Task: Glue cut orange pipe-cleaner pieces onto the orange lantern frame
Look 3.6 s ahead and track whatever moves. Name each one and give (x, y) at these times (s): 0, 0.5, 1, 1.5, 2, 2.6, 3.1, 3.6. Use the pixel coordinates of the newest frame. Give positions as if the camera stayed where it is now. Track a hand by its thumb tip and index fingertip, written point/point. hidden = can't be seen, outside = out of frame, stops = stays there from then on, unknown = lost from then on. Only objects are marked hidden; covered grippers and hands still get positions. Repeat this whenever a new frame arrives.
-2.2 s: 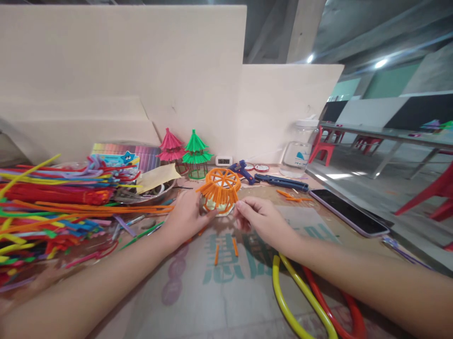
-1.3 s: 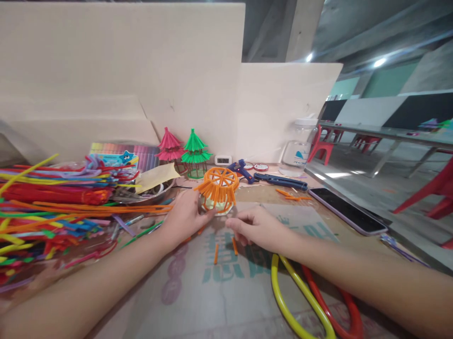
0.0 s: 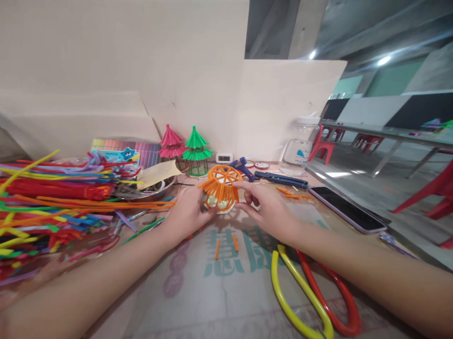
right hand: (238, 203)/(233, 187) (239, 206)/(236, 196) (241, 205)/(246, 208) (242, 203)/(240, 201) (245, 198)/(250, 205) (239, 204)/(231, 200) (240, 206)/(235, 206) (239, 206)/(235, 207)

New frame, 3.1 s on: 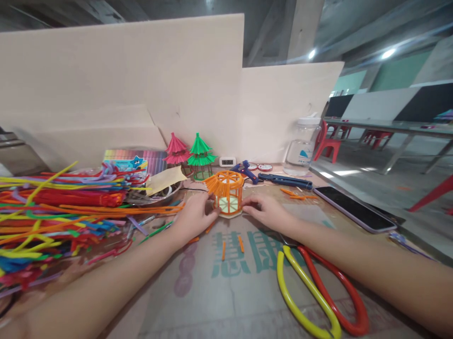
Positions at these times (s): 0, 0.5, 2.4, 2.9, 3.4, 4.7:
orange pipe-cleaner lantern frame: (226, 194) (227, 193) (225, 195) (221, 191) (222, 191) (219, 188)
blue hot glue gun: (244, 169) (244, 169) (255, 160) (268, 195) (264, 204) (264, 204)
left hand: (218, 209)/(216, 202) (216, 208)/(214, 204) (218, 209)/(215, 201) (216, 206)/(214, 198) (216, 206)/(217, 195) (207, 202)/(213, 192)
right hand: (244, 208)/(240, 208) (243, 209)/(240, 209) (248, 169)/(248, 175) (258, 206)/(260, 209) (252, 215)/(260, 210) (253, 213)/(258, 206)

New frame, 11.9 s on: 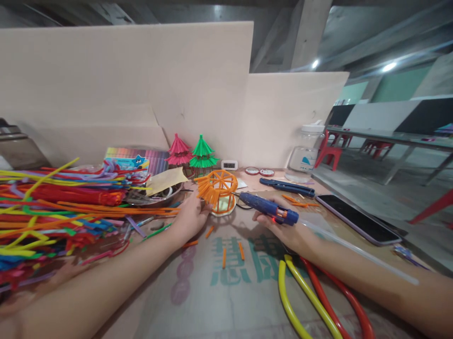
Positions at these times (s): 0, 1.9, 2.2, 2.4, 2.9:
blue hot glue gun: (268, 208) (267, 208) (266, 207) (276, 187) (246, 174)
right hand: (256, 216)/(261, 214) (255, 216)/(263, 215) (255, 216)/(261, 214) (266, 193)/(265, 201) (241, 182)/(246, 182)

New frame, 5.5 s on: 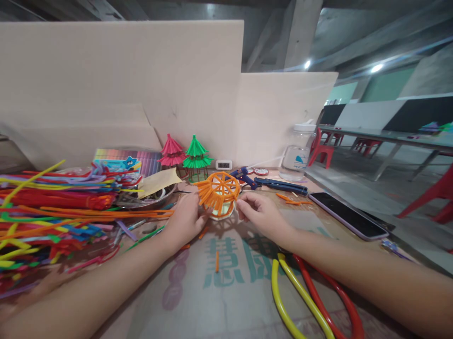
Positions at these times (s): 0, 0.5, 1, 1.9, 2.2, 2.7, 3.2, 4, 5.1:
right hand: (238, 202)/(241, 214) (238, 199)/(242, 213) (235, 202)/(239, 214) (244, 191)/(244, 209) (244, 192)/(248, 204) (252, 177)/(255, 179) (227, 209)/(227, 216) (226, 213)/(230, 223) (251, 193)/(251, 193)

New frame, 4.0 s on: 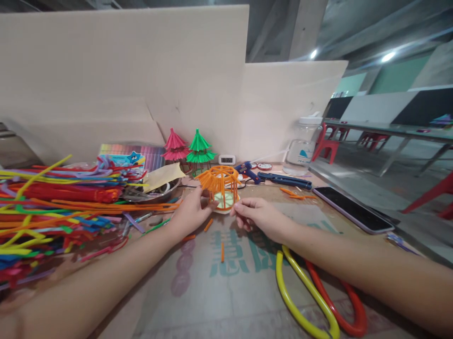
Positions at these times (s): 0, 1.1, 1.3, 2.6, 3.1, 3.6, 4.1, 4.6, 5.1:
orange pipe-cleaner lantern frame: (221, 189) (216, 185) (218, 186) (224, 192) (223, 191) (213, 182) (221, 191) (221, 191) (218, 188)
blue hot glue gun: (246, 169) (246, 169) (246, 169) (246, 169) (246, 169) (246, 169) (246, 169) (245, 168) (277, 168)
left hand: (218, 201)/(212, 197) (214, 197)/(207, 192) (215, 198)/(210, 189) (216, 204)/(214, 207) (216, 204)/(216, 202) (211, 193)/(205, 193) (218, 201)/(210, 199) (216, 199)/(211, 198) (215, 198)/(210, 189)
right hand: (230, 205)/(234, 215) (255, 187)/(255, 187) (253, 182)/(257, 190) (244, 185)/(243, 185) (247, 178)/(250, 182) (285, 136)/(282, 153) (260, 177)/(260, 172) (245, 178)/(246, 173) (266, 178)/(263, 177)

